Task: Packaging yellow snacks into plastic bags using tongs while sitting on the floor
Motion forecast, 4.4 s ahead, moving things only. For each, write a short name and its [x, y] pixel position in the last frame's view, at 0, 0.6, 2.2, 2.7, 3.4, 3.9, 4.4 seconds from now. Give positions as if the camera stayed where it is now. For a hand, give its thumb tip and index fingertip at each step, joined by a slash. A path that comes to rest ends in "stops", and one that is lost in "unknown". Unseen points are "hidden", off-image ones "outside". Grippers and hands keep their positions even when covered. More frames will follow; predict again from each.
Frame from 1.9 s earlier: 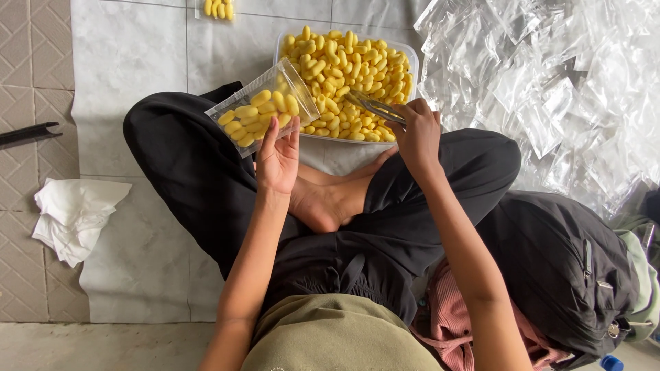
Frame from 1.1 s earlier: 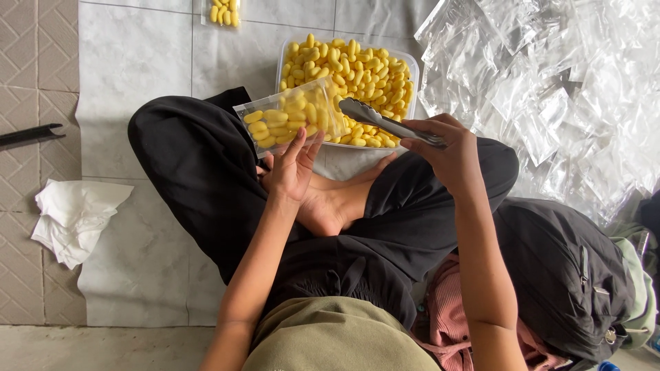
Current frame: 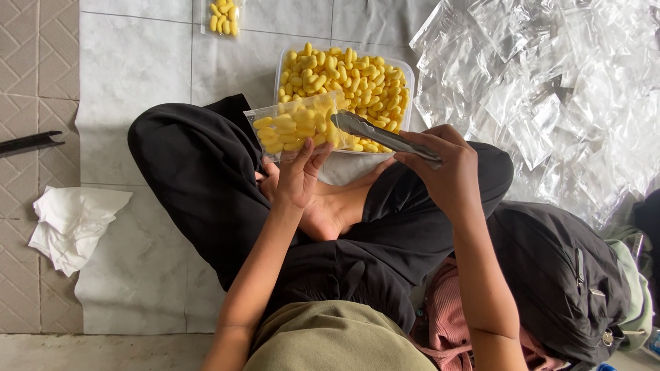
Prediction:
clear zip bag filled with yellow snacks: [296, 124] [299, 121] [290, 120] [318, 128] [324, 129] [350, 125] [342, 156]
metal tongs: [384, 137] [380, 127] [422, 123] stops
left hand: [310, 140]/[305, 122] [296, 133]/[304, 122] [292, 133]/[300, 122] [320, 140]/[323, 125] [330, 143]/[331, 128] [365, 174]/[368, 177] [355, 136]/[349, 137]
right hand: [398, 153]/[405, 131] [386, 141]/[399, 121] [250, 360]/[280, 348] [347, 146]/[363, 125] [348, 141]/[361, 117] [376, 135]/[404, 125] [354, 150]/[371, 132]

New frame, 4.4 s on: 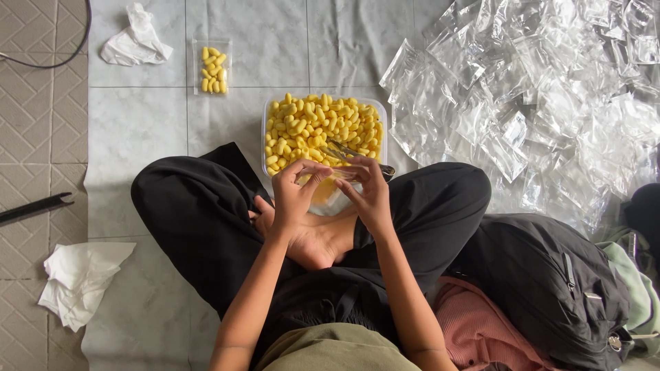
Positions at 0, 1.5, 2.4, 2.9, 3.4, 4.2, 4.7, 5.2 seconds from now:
clear zip bag filled with yellow snacks: [324, 188] [328, 168] [324, 172] [318, 171] [313, 172] [309, 172] [314, 181] [326, 186]
left hand: [333, 169]/[328, 170] [327, 156]/[326, 157] [321, 159]/[322, 158] [316, 159]/[315, 160] [301, 158]/[300, 161] [300, 157]/[299, 160] [306, 160]/[305, 161] [333, 201]/[322, 187]
right hand: [334, 181]/[348, 164] [335, 162]/[342, 159] [327, 168]/[334, 163] [322, 165]/[326, 162] [309, 168]/[315, 163] [316, 165]/[319, 164] [314, 170]/[320, 167] [335, 169]/[338, 171]

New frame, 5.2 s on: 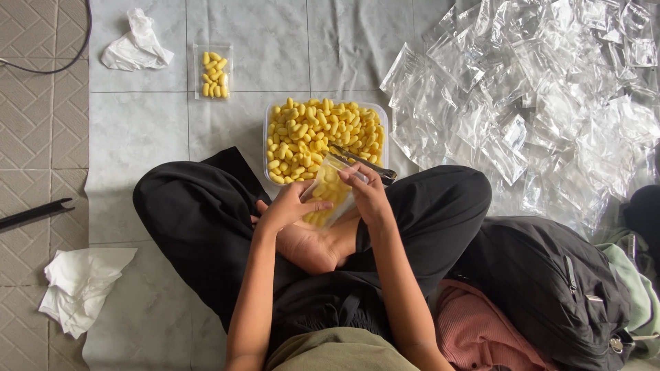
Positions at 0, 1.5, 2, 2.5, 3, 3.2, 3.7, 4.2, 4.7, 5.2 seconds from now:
clear zip bag filled with yellow snacks: [329, 191] [336, 170] [233, 86] [241, 77] [249, 78] [248, 75] [242, 74] [247, 76] stops
left hand: [336, 206]/[325, 191] [328, 194]/[316, 177] [231, 100]/[227, 104] [241, 96]/[221, 91] [259, 122]/[262, 101] [264, 123]/[265, 98] [257, 112]/[249, 89] [242, 111]/[228, 92] [259, 128]/[249, 107] [263, 129]/[250, 106]
right hand: [337, 174]/[341, 176] [374, 145]/[354, 140] [318, 217]/[315, 200] [323, 207]/[317, 198] stops

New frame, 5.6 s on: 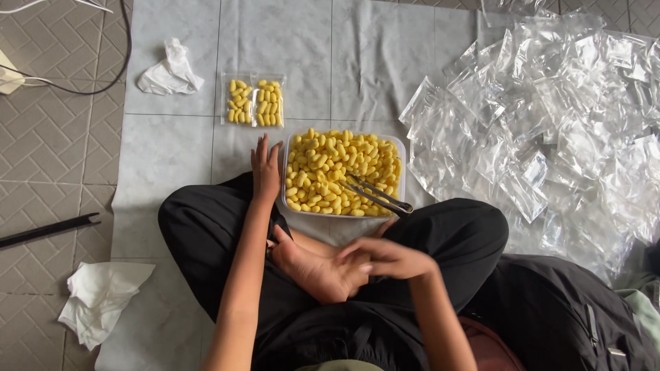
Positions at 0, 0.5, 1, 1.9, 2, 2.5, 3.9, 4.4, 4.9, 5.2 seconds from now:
metal tongs: [377, 195] [377, 195] [377, 195] [377, 195] [377, 195] [377, 195] [366, 203] [368, 197] [365, 196] [359, 212]
clear zip bag, nearly empty: hidden hidden hidden [426, 161] [413, 160] [345, 191] [317, 202] [307, 201] [306, 206] [339, 229]
left hand: [276, 164]/[281, 145] [278, 172]/[286, 160] [278, 168]/[283, 162] [273, 163]/[280, 154] [309, 168]/[306, 149] [355, 180]/[327, 149] [342, 216]/[355, 183] [334, 212]/[345, 177] [340, 215]/[349, 178] [355, 236]/[363, 189]
right hand: [360, 267]/[340, 252] [440, 167]/[469, 142] [427, 170]/[451, 169] [437, 162]/[439, 164] [420, 171]/[421, 170] [363, 221]/[366, 214] [362, 211]/[363, 190] [392, 190]/[399, 173] [390, 191]/[397, 182] [361, 209]/[375, 195]

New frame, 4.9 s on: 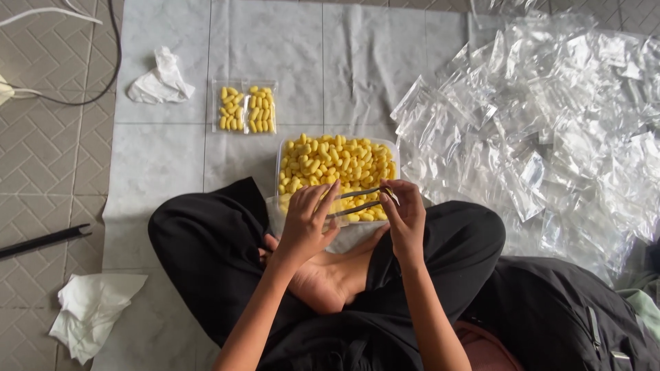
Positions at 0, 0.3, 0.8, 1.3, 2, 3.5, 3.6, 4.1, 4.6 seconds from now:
metal tongs: [357, 201] [351, 217] [357, 227] [385, 216] [386, 213] [365, 173] [361, 173] [369, 178] [383, 182]
clear zip bag, nearly empty: [297, 212] [331, 235] [327, 225] [305, 219] [287, 229] [294, 237] [294, 236] [290, 227] [319, 204]
left hand: [333, 220]/[340, 183] [348, 242]/[354, 194] [338, 240]/[336, 205] [314, 220]/[305, 190] [291, 212]/[282, 186] [304, 202]/[303, 184] [302, 203]/[302, 185] [315, 209]/[313, 184] [332, 218]/[334, 187]
right hand: [382, 196]/[389, 186] [353, 215]/[367, 200] [377, 231]/[385, 222] [399, 217]/[407, 219] [392, 233]/[400, 216] [374, 191]/[377, 170] [372, 191]/[375, 168] [380, 194]/[380, 172] [407, 189]/[395, 167]

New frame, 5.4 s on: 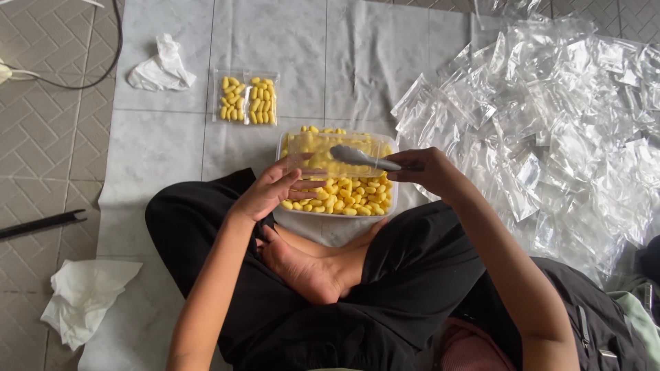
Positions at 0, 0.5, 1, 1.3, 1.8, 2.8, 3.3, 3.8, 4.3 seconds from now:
metal tongs: [369, 160] [375, 163] [369, 169] [364, 166] [366, 161] [356, 174] [385, 173] [369, 182] [400, 211]
clear zip bag, nearly empty: [332, 157] [334, 151] [333, 155] [331, 154] [332, 151] [320, 167] [285, 170] [266, 171] [265, 173]
left hand: [295, 170]/[310, 151] [302, 156]/[313, 146] [310, 159]/[311, 157] [307, 154]/[304, 157] [303, 158]/[304, 150] [295, 166]/[299, 158] [260, 172]/[263, 169] [247, 179]/[250, 176] [241, 181]/[244, 178]
right hand: [386, 180]/[384, 162] [388, 182]/[387, 162] [385, 185]/[384, 160] [383, 182]/[381, 159] [383, 172]/[380, 151] [371, 185]/[370, 166] [397, 191]/[400, 168] [381, 196]/[381, 181] [412, 223]/[411, 204]

